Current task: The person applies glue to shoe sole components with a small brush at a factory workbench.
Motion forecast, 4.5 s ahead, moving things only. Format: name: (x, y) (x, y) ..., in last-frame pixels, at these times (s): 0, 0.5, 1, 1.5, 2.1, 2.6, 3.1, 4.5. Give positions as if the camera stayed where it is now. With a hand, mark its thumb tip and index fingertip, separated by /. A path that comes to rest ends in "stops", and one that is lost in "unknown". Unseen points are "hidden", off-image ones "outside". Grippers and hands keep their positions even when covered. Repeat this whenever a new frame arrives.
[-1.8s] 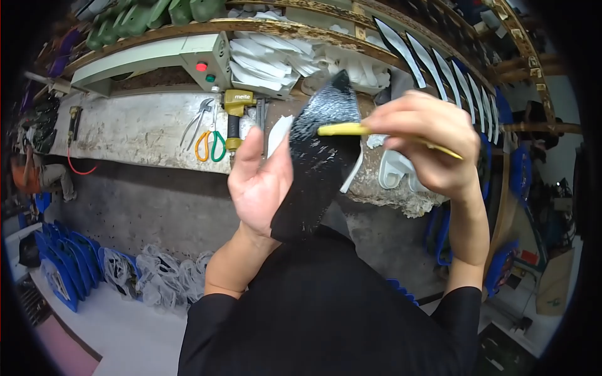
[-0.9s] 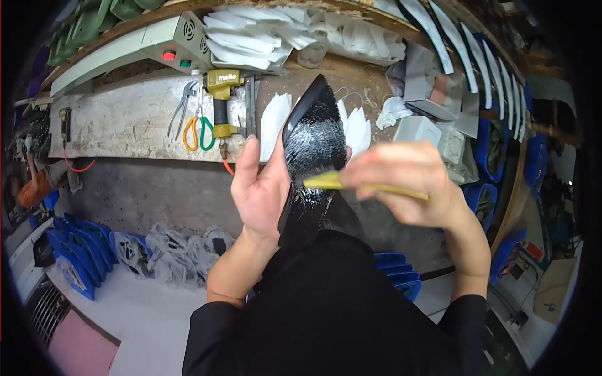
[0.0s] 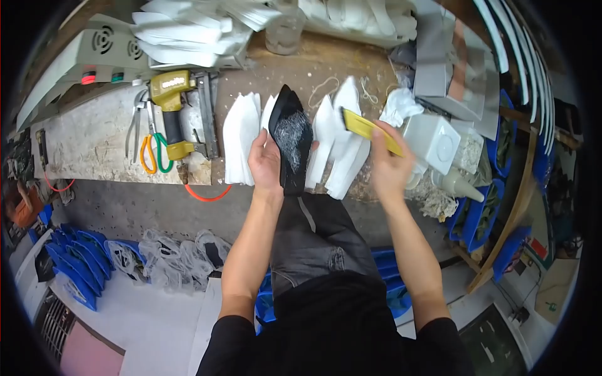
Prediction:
yellow glue brush: (371, 131) (435, 220) hidden outside (508, 218) (479, 69) (398, 310) (483, 240)
black shoe piece: (291, 139) (300, 208) (277, 355) (290, 146) outside outside outside outside
black shoe piece: hidden hidden hidden hidden hidden hidden (274, 141) (382, 226)
white lining strip: (348, 133) (338, 230) (316, 375) (340, 175) hidden outside stops
left hand: (263, 132)/(291, 114) (342, 295)/(314, 147) outside/(301, 324) (99, 106)/outside unknown
right hand: (377, 134)/(376, 123) (458, 222)/(445, 196) unknown

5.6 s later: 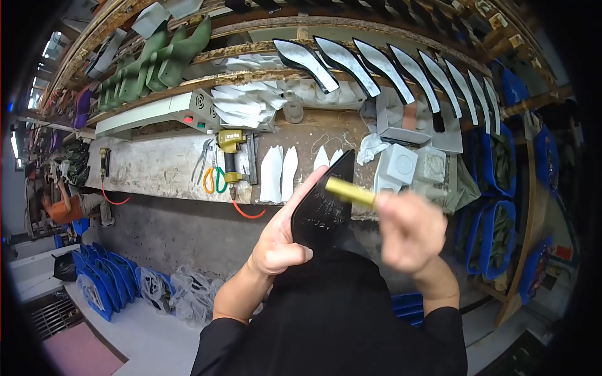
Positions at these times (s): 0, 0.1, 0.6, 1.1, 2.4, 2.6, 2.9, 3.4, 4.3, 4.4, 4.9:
yellow glue brush: (365, 196) (399, 150) (403, 177) (396, 203) (261, 257) (259, 245) (247, 252) (251, 235) (227, 196) (239, 233) (223, 206)
black shoe piece: (322, 214) (319, 218) (316, 219) (306, 209) (245, 176) (244, 169) (231, 162) (226, 160) (229, 171) (230, 178) (231, 181)
left hand: (304, 255)/(322, 170) (297, 260)/(319, 173) (298, 261)/(319, 174) (294, 249)/(301, 164) (237, 197)/(226, 151) (236, 185)/(228, 138) (223, 173)/(214, 132) (209, 153)/(214, 125) (195, 156)/(220, 127) (190, 159)/(224, 132) (186, 166)/(238, 144)
right hand: (376, 215)/(368, 206) (405, 167)/(402, 149) (401, 181)/(395, 165) (396, 202)/(392, 187) (282, 266)/(259, 261) (286, 242)/(260, 233) (270, 262)/(245, 259) (264, 247)/(254, 247) (247, 205)/(227, 202) (253, 245)/(240, 242) (240, 210)/(229, 212)

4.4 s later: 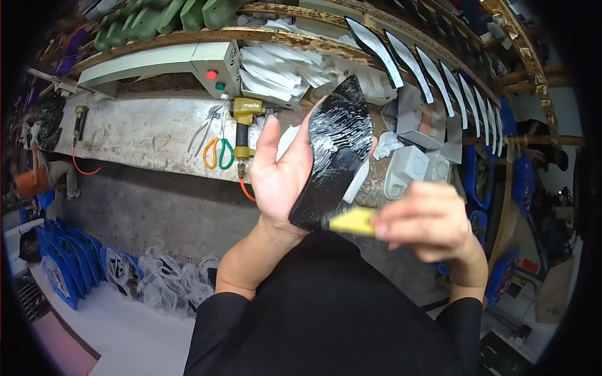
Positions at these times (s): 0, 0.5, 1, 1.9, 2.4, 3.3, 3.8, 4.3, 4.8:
yellow glue brush: (367, 223) (370, 190) (379, 138) (364, 171) (415, 158) (387, 148) (385, 132) (405, 78) (423, 176)
black shoe piece: (334, 155) (323, 160) (332, 164) (330, 167) (348, 153) (317, 159) (336, 142) (321, 149) (321, 104)
white lining strip: hidden hidden hidden (351, 174) (395, 163) (367, 147) (346, 140) (329, 153) (330, 103)
left hand: (276, 119)/(334, 98) (264, 126)/(328, 116) (292, 135)/(336, 130) (318, 159)/(330, 150) (347, 169)/(348, 127) (308, 157)/(318, 144) (350, 187)/(342, 119) (314, 209)/(329, 126) (277, 75)/(318, 55)
right hand: (384, 236)/(377, 233) (397, 197)/(392, 198) (380, 146)/(373, 138) (367, 171)/(365, 168) (421, 155)/(412, 147) (393, 142)/(387, 136) (394, 125)/(386, 118) (416, 92)/(407, 75) (418, 172)/(417, 155)

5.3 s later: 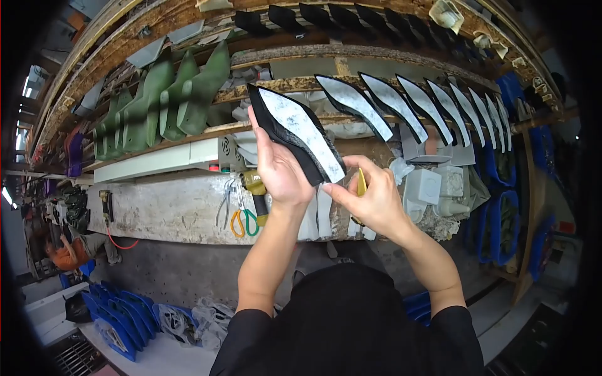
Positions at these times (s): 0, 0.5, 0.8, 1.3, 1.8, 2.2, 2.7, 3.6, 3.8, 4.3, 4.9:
yellow glue brush: (360, 188) (369, 163) (442, 220) (420, 220) (457, 227) (450, 243) (449, 246) (463, 251) (472, 246) (443, 257) (443, 262)
black shoe piece: (295, 133) (309, 110) stops
black shoe piece: hidden (265, 113) (271, 196) (378, 243) (380, 244) (432, 243) (420, 260) (422, 261) (422, 262) (415, 263) (420, 252)
white lining strip: (302, 132) (311, 109) stops
left hand: (259, 130)/(263, 103) (270, 118)/(249, 90) (275, 199)/(259, 155) (381, 251)/(375, 214) (380, 257)/(379, 222) (428, 262)/(432, 206) (410, 288)/(419, 228) (418, 285)/(414, 225) (422, 283)/(419, 222) (413, 277)/(413, 234) (411, 269)/(417, 232)
right hand: (333, 189)/(345, 165) (353, 161)/(358, 144) (448, 208)/(445, 208) (423, 220)/(421, 217) (460, 226)/(454, 221) (455, 251)/(456, 246) (458, 249)/(460, 246) (461, 241)/(459, 233) (468, 254)/(470, 245) (446, 259)/(447, 258) (450, 262)/(453, 260)

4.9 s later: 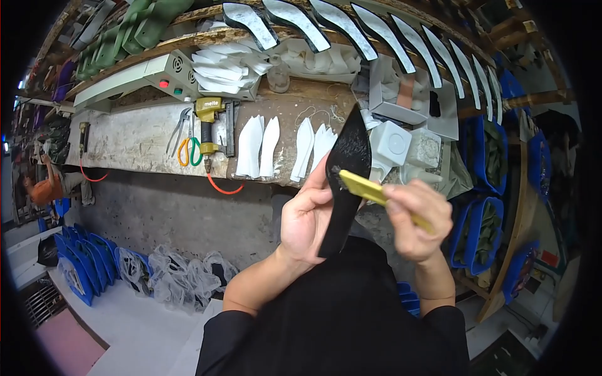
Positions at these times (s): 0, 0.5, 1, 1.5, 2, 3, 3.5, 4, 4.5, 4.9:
yellow glue brush: (379, 196) (361, 236) (347, 233) (340, 223) (357, 240) (172, 83) (173, 39) (193, 95) (342, 112) (318, 146)
black shoe piece: (346, 179) (334, 147) (317, 135) (313, 135) (303, 135) (204, 112) (185, 102) (193, 91) (215, 103) (233, 141)
left hand: (330, 200)/(344, 149) (318, 180)/(304, 115) (288, 143)/(286, 97) (253, 132)/(282, 98) (230, 119)/(288, 85) (134, 118)/(195, 69) (131, 105)/(179, 67) (135, 100)/(189, 60) (163, 107)/(212, 75) (202, 142)/(226, 125)
right hand: (393, 204)/(393, 190) (382, 239)/(377, 234) (375, 240)/(367, 236) (369, 244)/(364, 238) (377, 271)/(373, 273) (188, 91)/(176, 88) (183, 46)/(167, 28) (202, 113)/(182, 99) (346, 116)/(341, 107) (323, 147)/(322, 142)

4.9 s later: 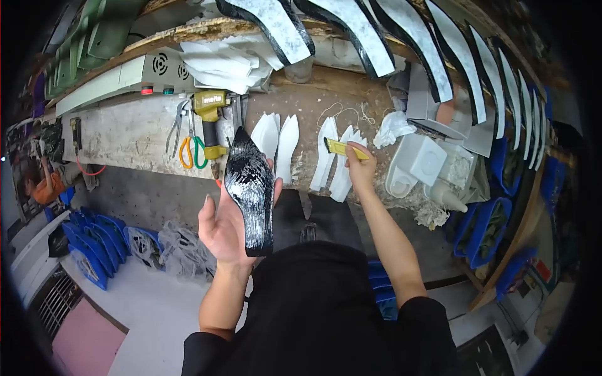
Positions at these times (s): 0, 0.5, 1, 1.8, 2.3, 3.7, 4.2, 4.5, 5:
yellow glue brush: (345, 149) (369, 168) (320, 115) (289, 178) (403, 198) (416, 179) (414, 173) stops
black shoe piece: (250, 191) (207, 180) (169, 174) (147, 198) (144, 67) (166, 10) stops
white lining strip: (324, 153) (264, 214) (158, 179) (146, 200) (151, 61) (166, 8) stops
left hand: (209, 199)/(238, 155) (177, 235)/(186, 140) (163, 252)/(134, 137) (124, 269)/(120, 138) (91, 76)/(130, 17) (267, 248)/(290, 180) (214, 279)/(190, 218) (151, 329)/(128, 290) outside/(150, 341)
right hand: (351, 152)/(350, 145) (338, 201)/(315, 175) (163, 171)/(165, 142) (147, 245)/(110, 240) (374, 273)/(382, 248) (439, 185)/(446, 175) (227, 177)/(227, 162) (172, 271)/(170, 261) (262, 296)/(257, 278)

